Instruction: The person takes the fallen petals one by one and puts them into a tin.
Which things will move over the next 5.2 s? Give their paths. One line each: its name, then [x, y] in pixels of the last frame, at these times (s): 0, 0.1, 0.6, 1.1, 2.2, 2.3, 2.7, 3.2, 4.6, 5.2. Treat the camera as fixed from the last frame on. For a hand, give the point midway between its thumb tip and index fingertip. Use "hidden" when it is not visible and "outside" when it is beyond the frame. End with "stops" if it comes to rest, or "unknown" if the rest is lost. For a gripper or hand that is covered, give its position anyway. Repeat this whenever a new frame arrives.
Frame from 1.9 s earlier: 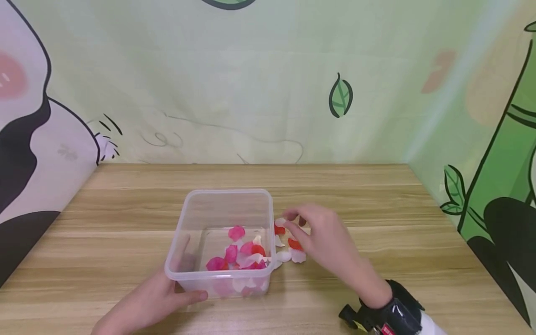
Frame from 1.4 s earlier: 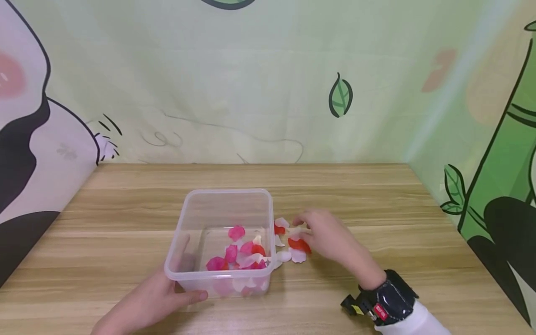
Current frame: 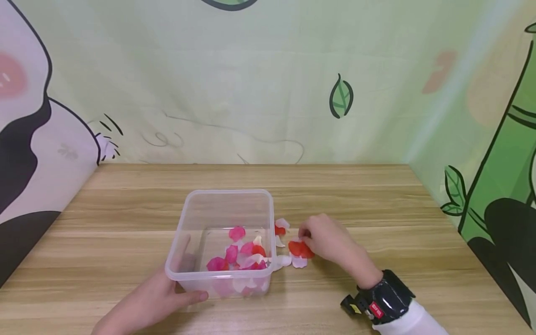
pale pink petal: [297, 239] [297, 236] [297, 230] [294, 222] [266, 235] [265, 237] [263, 263] hidden hidden hidden
right hand: [296, 235] [296, 232] [297, 223] [294, 217] [268, 232] [266, 233] [269, 229] [288, 230] [304, 243] [304, 238]

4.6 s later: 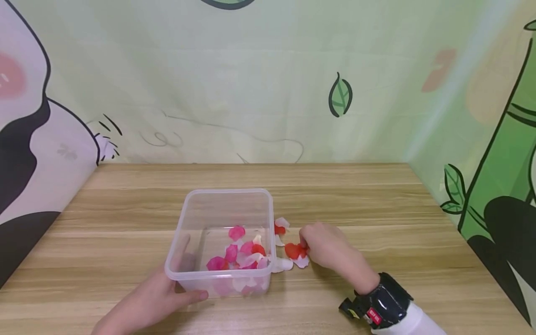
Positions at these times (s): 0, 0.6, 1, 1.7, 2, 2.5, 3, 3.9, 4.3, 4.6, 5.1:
red petal: [302, 250] [302, 241] [300, 227] [288, 213] [283, 218] [267, 229] [217, 245] stops
right hand: [303, 242] [304, 237] [300, 225] [288, 215] [283, 216] [269, 228] [265, 229] [299, 257] [298, 261] [298, 257] [300, 245]

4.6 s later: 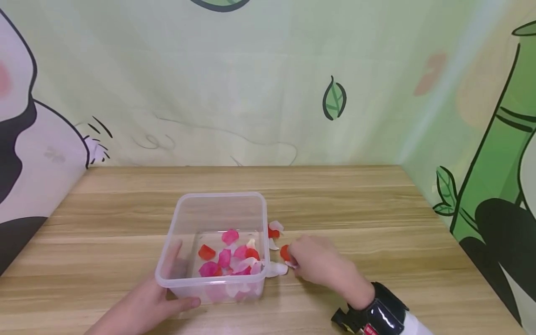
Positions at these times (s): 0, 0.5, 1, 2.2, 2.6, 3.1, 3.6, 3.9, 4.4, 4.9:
light pink petal: [291, 264] [294, 257] [287, 241] [251, 252] [241, 269] [241, 269] hidden hidden hidden hidden
white petal: [280, 269] [280, 269] [280, 269] [280, 269] [280, 269] [280, 269] [280, 269] [278, 268] [278, 266] [277, 257]
right hand: [292, 261] [295, 248] [281, 236] [255, 247] [260, 237] [277, 230] [282, 262] [280, 264] [279, 259] [277, 251]

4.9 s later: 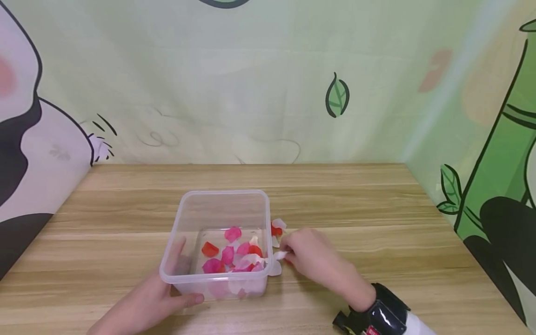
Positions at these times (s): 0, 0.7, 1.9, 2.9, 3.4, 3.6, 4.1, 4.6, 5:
white petal: [280, 255] [280, 220] [259, 242] [250, 259] stops
round red petal: [291, 254] [291, 254] [291, 254] [291, 254] [289, 256] [289, 259] [289, 259] [284, 241] [280, 233]
right hand: [279, 249] [282, 217] [258, 235] [285, 236] [289, 249] [289, 251] [288, 250] [283, 236] [278, 229]

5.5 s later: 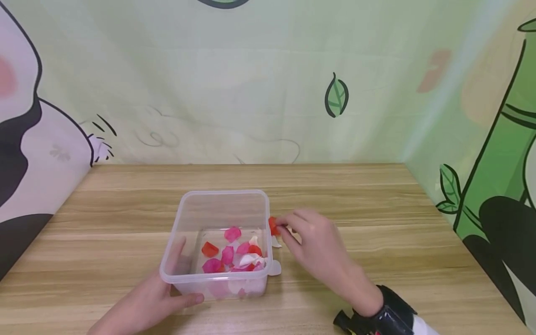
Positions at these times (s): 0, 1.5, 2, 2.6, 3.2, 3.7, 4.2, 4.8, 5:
round red petal: [273, 223] [254, 252] hidden hidden hidden hidden hidden hidden hidden
pinkish white petal: [274, 268] [274, 268] [274, 268] [274, 268] [275, 269] [273, 272] [276, 265] [280, 238] [280, 230]
right hand: [273, 223] [256, 244] [274, 227] [276, 250] [271, 264] [271, 263] [276, 258] [279, 234] [278, 227]

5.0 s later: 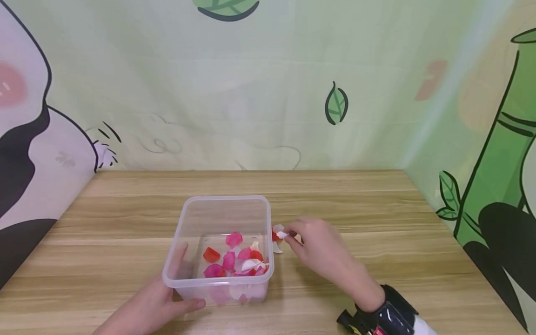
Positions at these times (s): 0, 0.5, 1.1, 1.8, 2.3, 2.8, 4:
pinkish white petal: [281, 234] [273, 230] [259, 248] [257, 257] stops
cream white petal: [277, 248] [277, 248] [277, 248] [277, 248] [277, 248] [276, 249] [285, 260]
right hand: [279, 232] [271, 230] [258, 246] [272, 224] [279, 245] [277, 255] [284, 262]

